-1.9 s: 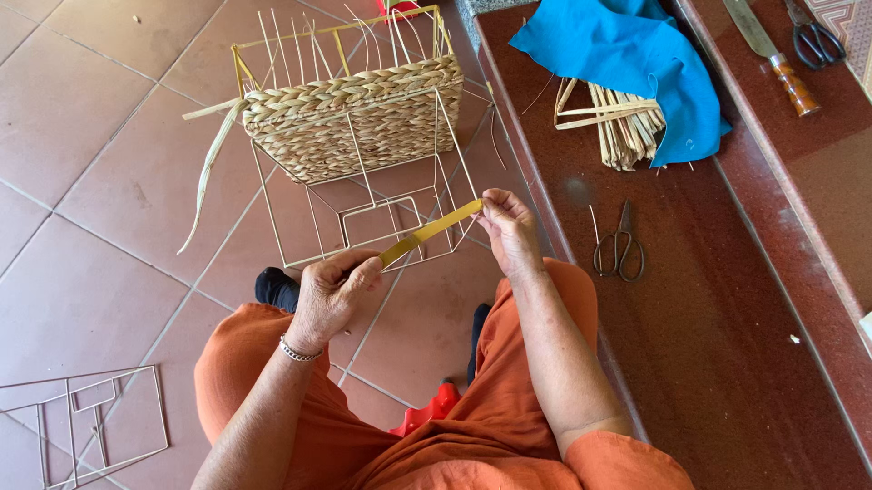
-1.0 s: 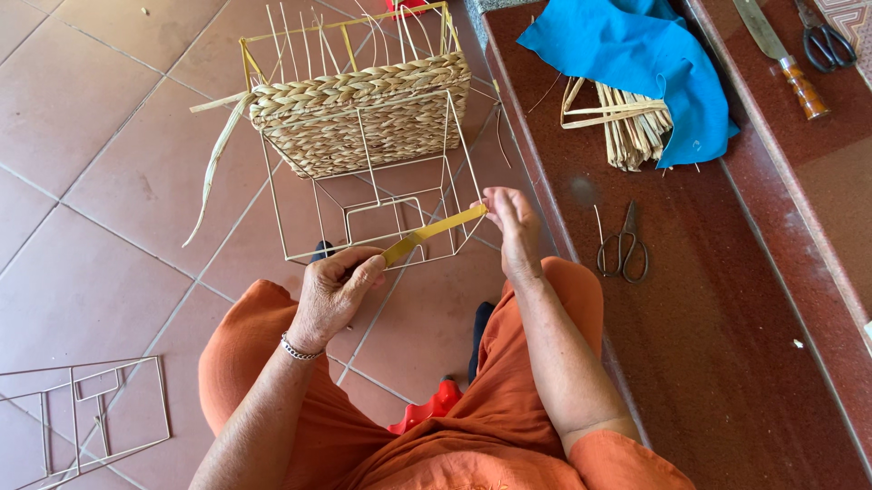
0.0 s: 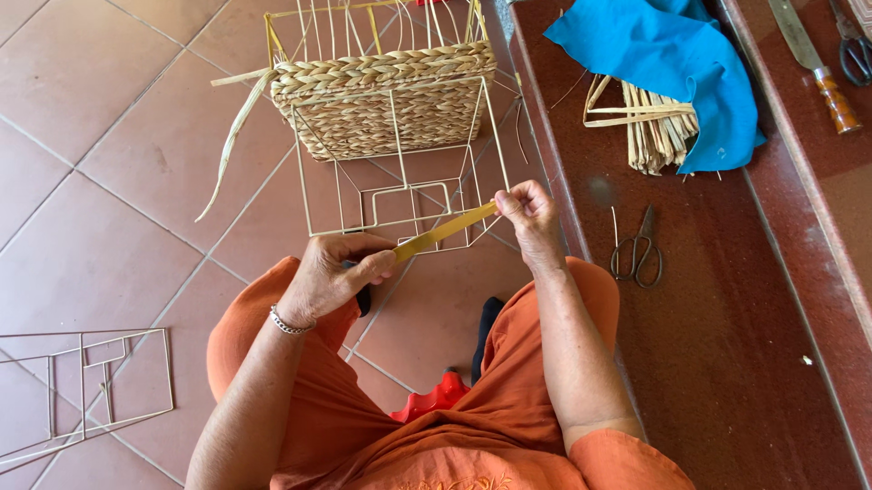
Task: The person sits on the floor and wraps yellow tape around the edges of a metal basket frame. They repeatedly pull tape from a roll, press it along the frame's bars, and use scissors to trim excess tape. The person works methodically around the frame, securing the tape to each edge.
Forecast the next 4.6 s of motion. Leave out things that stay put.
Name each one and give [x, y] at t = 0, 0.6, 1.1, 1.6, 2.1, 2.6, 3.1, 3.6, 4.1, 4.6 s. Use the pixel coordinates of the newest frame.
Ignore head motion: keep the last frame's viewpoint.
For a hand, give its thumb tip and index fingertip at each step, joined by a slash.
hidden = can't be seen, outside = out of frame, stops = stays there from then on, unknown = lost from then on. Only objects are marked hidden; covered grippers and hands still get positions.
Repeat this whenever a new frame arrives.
cream wire basket frame: [399, 174] [415, 173] [419, 170] [411, 175] [399, 183] [397, 184] [404, 188] stops
yellow tape roll: [403, 252] [307, 257] [304, 239] [267, 260] [270, 276] [272, 287] [276, 287] [291, 291] [302, 301] [299, 307]
left hand: [384, 256]/[394, 251] [315, 249]/[300, 257] [324, 236]/[295, 246] [346, 248]/[335, 246] [353, 272]/[353, 265] [350, 284]/[355, 273] [358, 277]/[355, 281] [374, 278]/[369, 272] [386, 287]/[375, 283] [383, 289]/[373, 289]
right hand: [501, 194]/[507, 200] [514, 194]/[523, 195] [518, 193]/[526, 197] [522, 179]/[516, 185] [478, 216]/[480, 210] [509, 194]/[513, 188] [440, 247]/[435, 232] [435, 235]/[425, 229] [414, 281]/[421, 265] [478, 218]/[487, 207]

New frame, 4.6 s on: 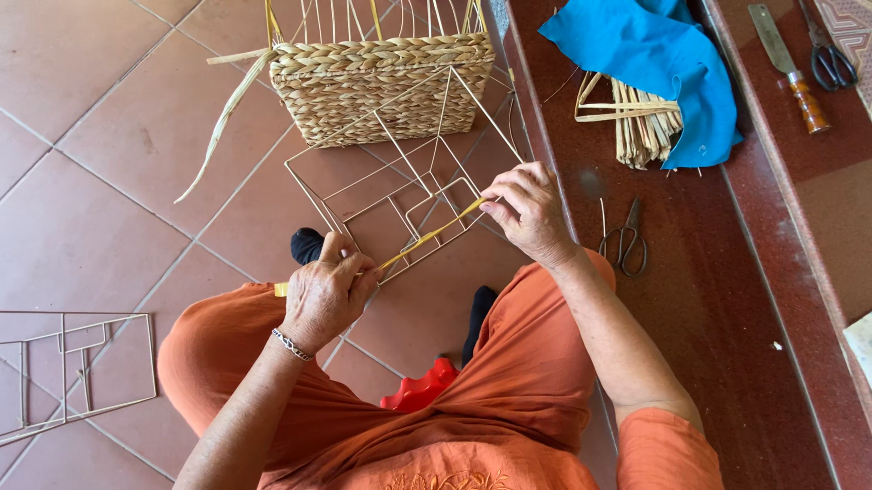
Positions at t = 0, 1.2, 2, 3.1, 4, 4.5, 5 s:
cream wire basket frame: [409, 174] [417, 171] [420, 164] [377, 184] [397, 186] [408, 181] [409, 181]
yellow tape roll: [294, 289] [305, 298] [375, 295] [433, 224] [309, 261] [273, 268] [267, 285]
left hand: [379, 273]/[369, 273] [383, 268]/[364, 240] [366, 286]/[374, 290] [409, 218]/[421, 224] [286, 247]/[297, 254] [299, 251]/[274, 258] [303, 246]/[281, 251]
right hand: [474, 204]/[483, 194] [386, 273]/[381, 257] [381, 263]/[395, 259] [509, 179]/[502, 189] [510, 194]/[513, 190] [520, 190]/[523, 186] [521, 190]/[523, 186]

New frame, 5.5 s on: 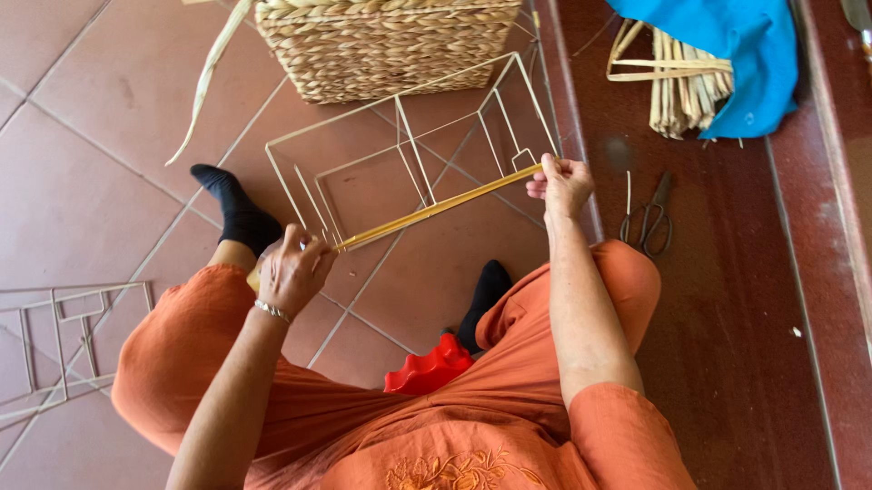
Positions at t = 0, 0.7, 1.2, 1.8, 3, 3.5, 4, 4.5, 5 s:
cream wire basket frame: [416, 157] [417, 159] [414, 159] [411, 164] [441, 155] [439, 153] [446, 152] stops
yellow tape roll: [262, 275] [283, 298] hidden hidden hidden hidden [374, 281] [370, 289] [371, 293]
left hand: [332, 253]/[323, 252] [356, 272]/[354, 269] [357, 278]/[345, 274] [348, 283]/[343, 280] [388, 274]/[380, 274] [388, 274]/[382, 273] [389, 296]/[367, 260] [367, 299]/[365, 296] [378, 285]/[366, 298]
right hand: [545, 150]/[552, 157] [495, 166]/[496, 163] [461, 187]/[461, 184] [538, 131]/[523, 134] [426, 225]/[418, 234] [393, 258]/[400, 242] [404, 264]/[399, 255] [388, 273]/[399, 272] [377, 279]/[388, 279]

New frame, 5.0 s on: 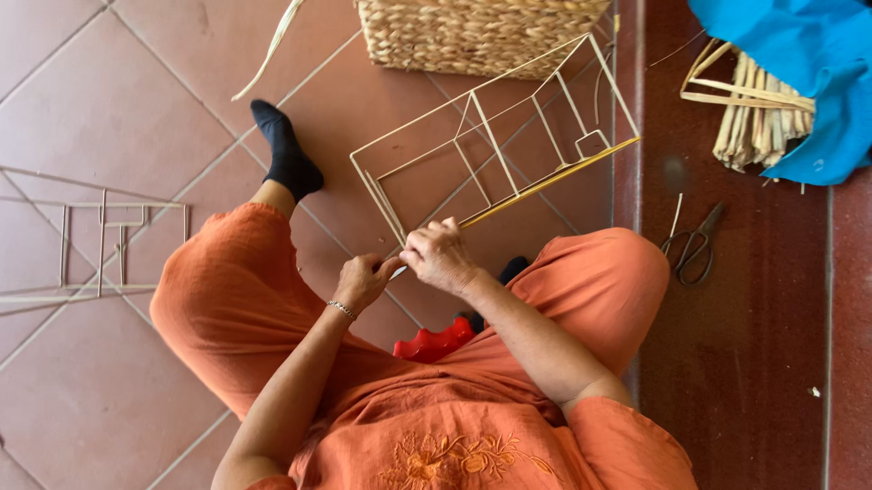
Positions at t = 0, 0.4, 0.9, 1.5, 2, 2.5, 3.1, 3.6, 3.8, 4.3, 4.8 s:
cream wire basket frame: [497, 143] [508, 145] [445, 115] [458, 123] [477, 127] [480, 128] [476, 129] [471, 128] [472, 127] [470, 127] [462, 127]
yellow tape roll: [392, 265] [378, 231] [480, 175] [441, 198] [355, 195] [347, 197] [348, 207] [339, 198] [335, 191] [278, 216] [285, 211]
left hand: [401, 258]/[386, 270] [354, 218]/[369, 230] [443, 156]/[469, 159] [445, 192]/[432, 197] [380, 177]/[357, 193] [380, 188]/[335, 189] [374, 203]/[337, 206] [370, 200]/[328, 206] [371, 191]/[333, 196] [364, 192]/[375, 186] [372, 203]/[370, 202]
right hand: [403, 253]/[413, 254] [414, 184]/[426, 195] [567, 150]/[565, 155] [561, 172]/[580, 160] [586, 167]/[605, 156] [585, 172]/[603, 159] [585, 173]/[602, 161] [579, 175]/[598, 164] [579, 175]/[597, 164] [538, 188]/[548, 184] [552, 171]/[557, 165]

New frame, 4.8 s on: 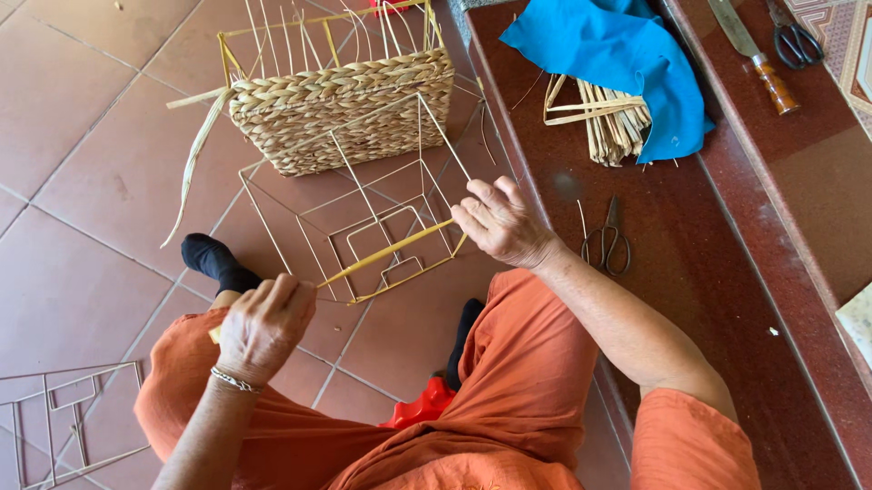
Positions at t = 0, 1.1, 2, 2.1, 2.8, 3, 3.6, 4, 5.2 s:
cream wire basket frame: [365, 204] [362, 197] [372, 193] [371, 192] [374, 189] [373, 188] [374, 186] [367, 194] [364, 193]
yellow tape roll: [225, 331] [276, 349] [291, 342] [290, 343] [292, 342] [292, 343] [291, 344] [283, 352] [274, 362]
left hand: [308, 295]/[305, 295] [364, 303]/[355, 299] [375, 298]/[365, 302] [376, 297]/[367, 301] [377, 295]/[367, 300] [377, 295]/[367, 300] [376, 296]/[367, 301] [371, 306]/[361, 309] [362, 314]/[350, 323]
right hand: [457, 215]/[458, 209] [432, 209]/[419, 207] [417, 224]/[405, 225] [417, 226]/[407, 225] [423, 227]/[421, 236] [412, 236]/[409, 244] [397, 264]/[398, 270] [466, 192]/[449, 177] [471, 168]/[455, 174]

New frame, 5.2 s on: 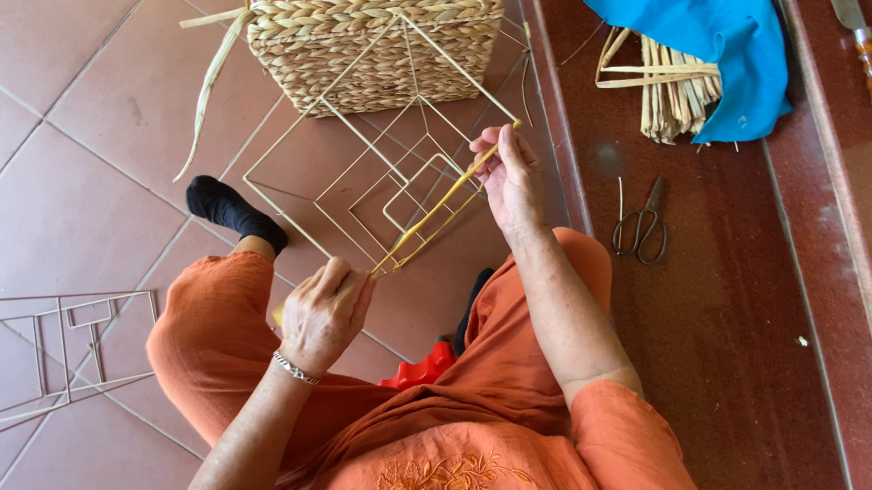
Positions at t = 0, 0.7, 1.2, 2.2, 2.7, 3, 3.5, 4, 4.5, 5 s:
cream wire basket frame: [388, 147] [410, 143] [421, 142] [445, 124] [365, 175] [371, 182] [390, 173] [409, 163] [401, 166] [399, 167]
yellow tape roll: [282, 316] [342, 302] [378, 294] [378, 258] [435, 219] [429, 229] [300, 271] [255, 280] [261, 278] [236, 280]
left hand: [375, 277]/[361, 284] [394, 288]/[379, 240] [363, 308]/[366, 292] [353, 283]/[370, 276] [409, 208]/[429, 211] [428, 223]/[430, 225] [273, 252]/[288, 267] [281, 260]/[252, 271] [291, 254]/[260, 270] [296, 249]/[296, 247]
right hand: [507, 130]/[489, 134] [452, 192]/[444, 204] [463, 184]/[456, 194] [417, 178]/[423, 189] [497, 156]/[507, 164] [497, 176]/[502, 175] [512, 163]/[516, 161] [523, 153]/[528, 156] stops

